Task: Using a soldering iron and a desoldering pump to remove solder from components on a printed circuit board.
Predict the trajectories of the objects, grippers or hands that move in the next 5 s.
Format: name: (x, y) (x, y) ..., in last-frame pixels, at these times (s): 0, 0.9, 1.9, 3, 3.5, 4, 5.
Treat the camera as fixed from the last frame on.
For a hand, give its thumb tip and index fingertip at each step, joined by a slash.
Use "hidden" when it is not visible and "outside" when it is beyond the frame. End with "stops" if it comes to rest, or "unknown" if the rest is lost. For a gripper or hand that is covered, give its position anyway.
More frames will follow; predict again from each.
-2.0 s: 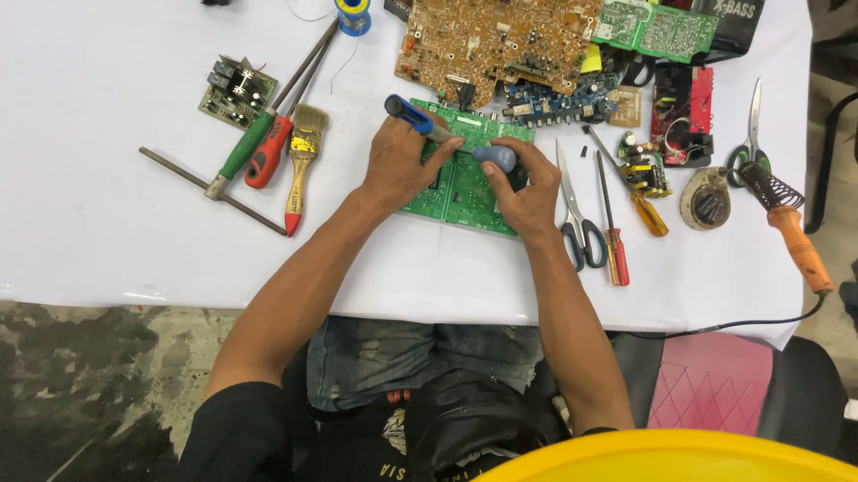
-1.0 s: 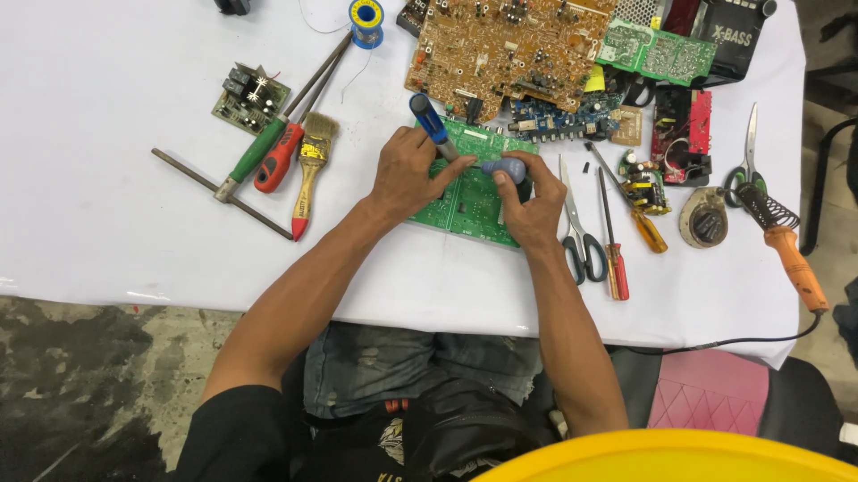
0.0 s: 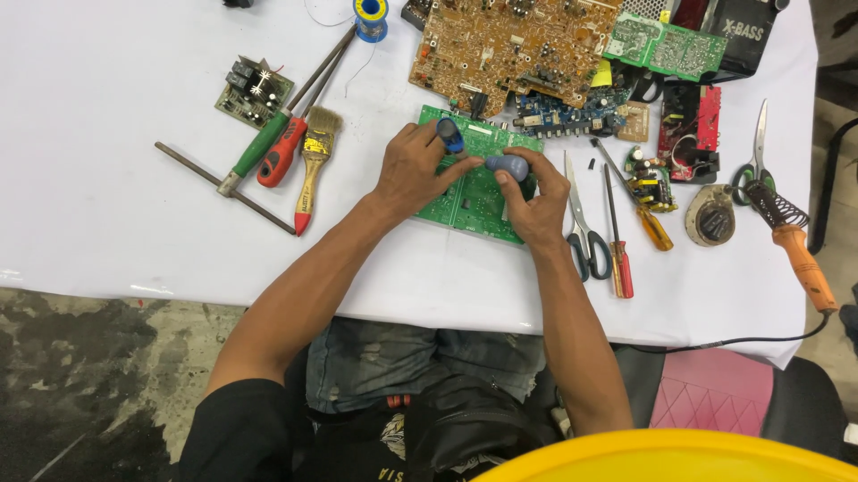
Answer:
blue and silver desoldering pump: (452, 141) (460, 116) (445, 120) (457, 127) (459, 137) (453, 132) (458, 141)
grey-blue handled soldering tool: (505, 166) (540, 154) (535, 158) (527, 163) (515, 168) (524, 173) (524, 162)
left hand: (481, 161)/(454, 152) (473, 147)/(455, 137) (468, 141)/(458, 131) (478, 155)/(457, 151) (478, 157)/(458, 152) (479, 161)/(455, 157) (482, 164)/(460, 153)
right hand: (498, 171)/(505, 152) (533, 151)/(545, 137) (526, 155)/(538, 141) (523, 166)/(532, 148) (512, 167)/(514, 152) (510, 171)/(514, 158) (514, 162)/(524, 144)

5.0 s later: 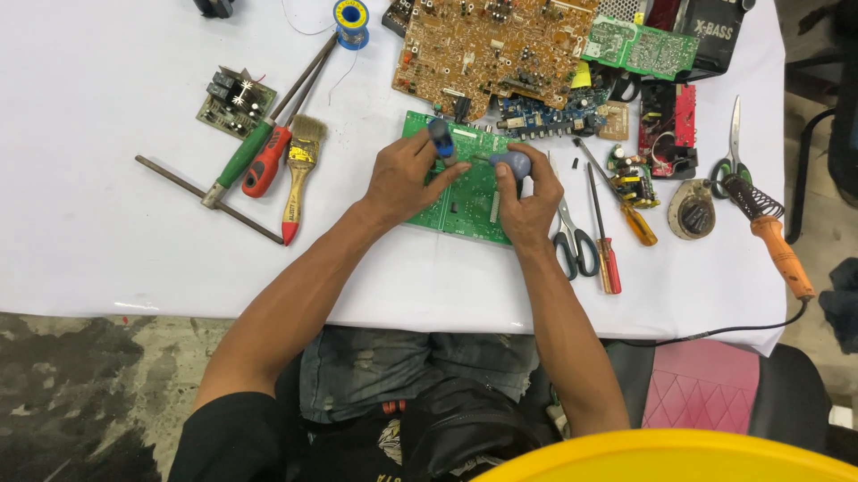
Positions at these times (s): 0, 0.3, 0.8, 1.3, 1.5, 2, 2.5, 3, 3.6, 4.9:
blue and silver desoldering pump: (444, 145) (444, 148) (444, 135) (460, 124) (458, 141) (439, 123) (451, 138) (440, 153) (447, 150) (432, 153)
grey-blue handled soldering tool: (509, 163) (506, 164) (500, 172) (504, 182) (513, 171) (500, 171) (532, 163) (546, 166) (548, 163) (497, 167)
right hand: (500, 163)/(509, 146) (502, 163)/(507, 150) (495, 170)/(495, 161) (497, 176)/(496, 171) (503, 170)/(512, 154) (492, 172)/(496, 156) (523, 157)/(527, 150) (541, 154)/(541, 156) (544, 155)/(543, 152) (491, 166)/(496, 152)

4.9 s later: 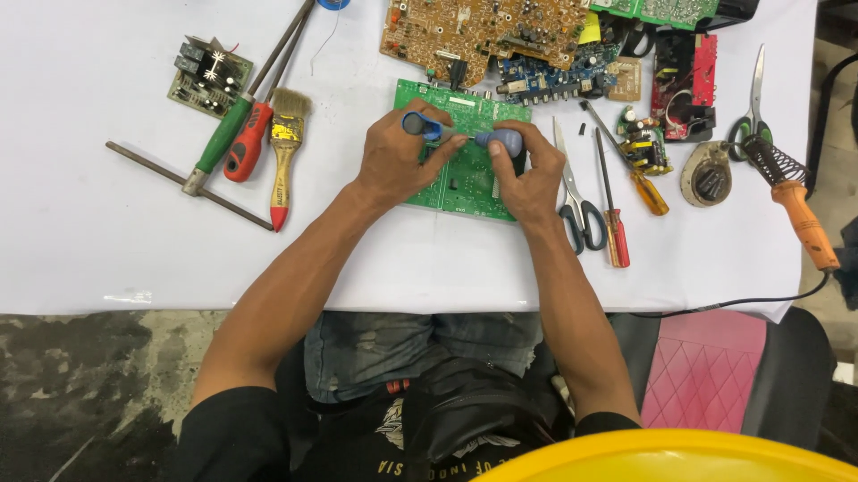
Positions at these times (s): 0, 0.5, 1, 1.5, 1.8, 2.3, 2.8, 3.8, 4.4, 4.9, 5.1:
blue and silver desoldering pump: (426, 129) (429, 115) (433, 111) (436, 112) (437, 134) (442, 120) (441, 136) (436, 116) (432, 122) (437, 119) (437, 114)
grey-blue handled soldering tool: (499, 141) (503, 142) (505, 144) (501, 145) (505, 145) (498, 150) (503, 146) (520, 131) (513, 140) stops
right hand: (492, 140)/(497, 124) (494, 143)/(501, 127) (490, 145)/(500, 125) (482, 148)/(492, 126) (493, 142)/(500, 126) (479, 151)/(491, 131) (492, 145)/(492, 133) (514, 131)/(513, 118) (504, 138)/(505, 127) stops

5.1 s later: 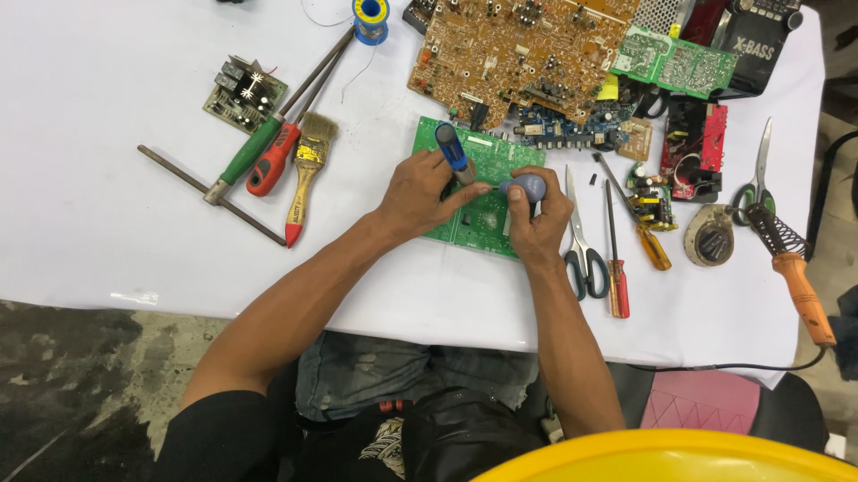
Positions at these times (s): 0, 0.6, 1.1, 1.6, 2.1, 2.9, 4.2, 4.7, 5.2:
blue and silver desoldering pump: (456, 154) (455, 167) (459, 172) (458, 181) (460, 179) (462, 172) (433, 160) (423, 139) (432, 147)
grey-blue handled soldering tool: (523, 187) (525, 189) (532, 193) (539, 195) (537, 194) (540, 190) (524, 173) (523, 172) (507, 179)
left hand: (488, 188)/(471, 172) (486, 192)/(472, 177) (487, 197)/(474, 182) (489, 197)/(478, 182) (489, 194)/(474, 182) (487, 200)/(471, 186) (471, 162)/(464, 150) (467, 155)/(455, 142) (469, 155)/(459, 147)
right hand: (514, 187)/(515, 177) (516, 187)/(516, 180) (521, 187)/(520, 184) (525, 188)/(527, 186) (524, 189)/(525, 186) (531, 185)/(529, 181) (514, 177)/(526, 159) (509, 177)/(528, 156) (493, 189)/(508, 160)

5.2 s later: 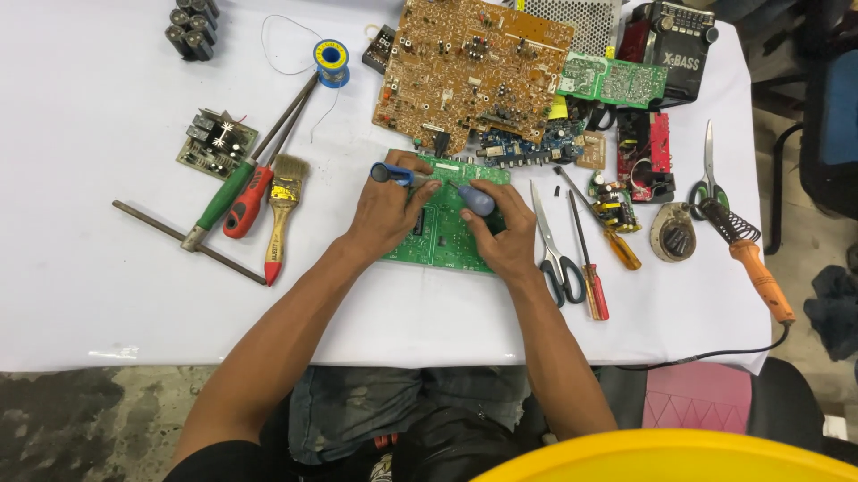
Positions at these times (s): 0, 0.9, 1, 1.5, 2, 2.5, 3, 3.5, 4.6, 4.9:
blue and silver desoldering pump: (399, 175) (417, 165) (416, 169) (431, 153) (433, 172) (440, 178) (440, 177) (453, 179) (443, 189) (439, 190)
left hand: (435, 179)/(425, 173) (446, 194)/(429, 186) (445, 193)/(429, 182) (448, 196)/(430, 175) (443, 194)/(433, 176) (443, 193)/(442, 165) (446, 195)/(443, 168) (449, 198)/(449, 169) (445, 195)/(446, 173) (441, 194)/(445, 173)
right hand: (461, 209)/(471, 181) (461, 209)/(472, 183) (464, 208)/(475, 184) (457, 211)/(470, 184) (465, 208)/(478, 181) (465, 205)/(479, 177) (469, 208)/(480, 181) (469, 205)/(481, 179) (477, 201)/(485, 178) (478, 198)/(487, 176)

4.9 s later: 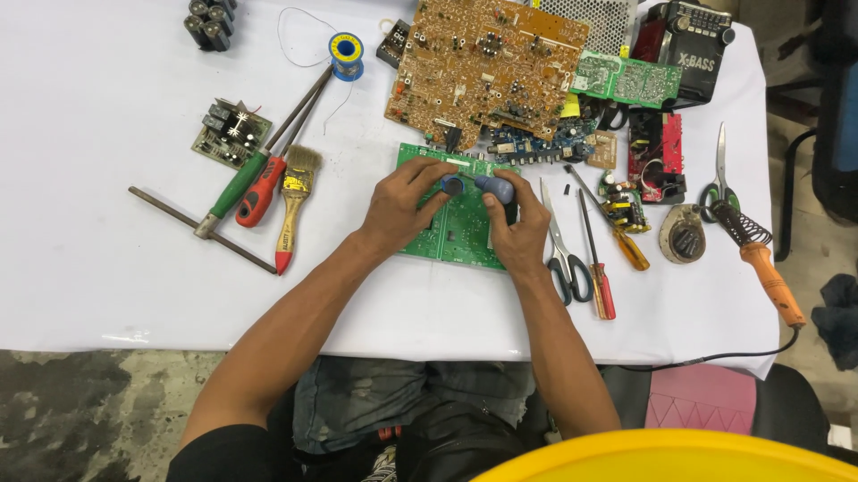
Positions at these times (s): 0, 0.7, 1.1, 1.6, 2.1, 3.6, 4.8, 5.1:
blue and silver desoldering pump: (449, 185) (438, 184) (429, 182) (432, 178) (433, 180) (431, 177) (437, 189) (434, 178)
grey-blue handled soldering tool: (493, 186) (498, 184) (500, 182) (497, 185) (502, 185) (500, 187) (498, 184) (514, 184)
right hand: (488, 194)/(498, 172) (491, 192)/(504, 170) (493, 189)/(505, 170) (490, 191)/(502, 172) (495, 190)/(506, 172) (491, 191)/(505, 171) (489, 191)/(502, 170) (508, 189)/(518, 171)

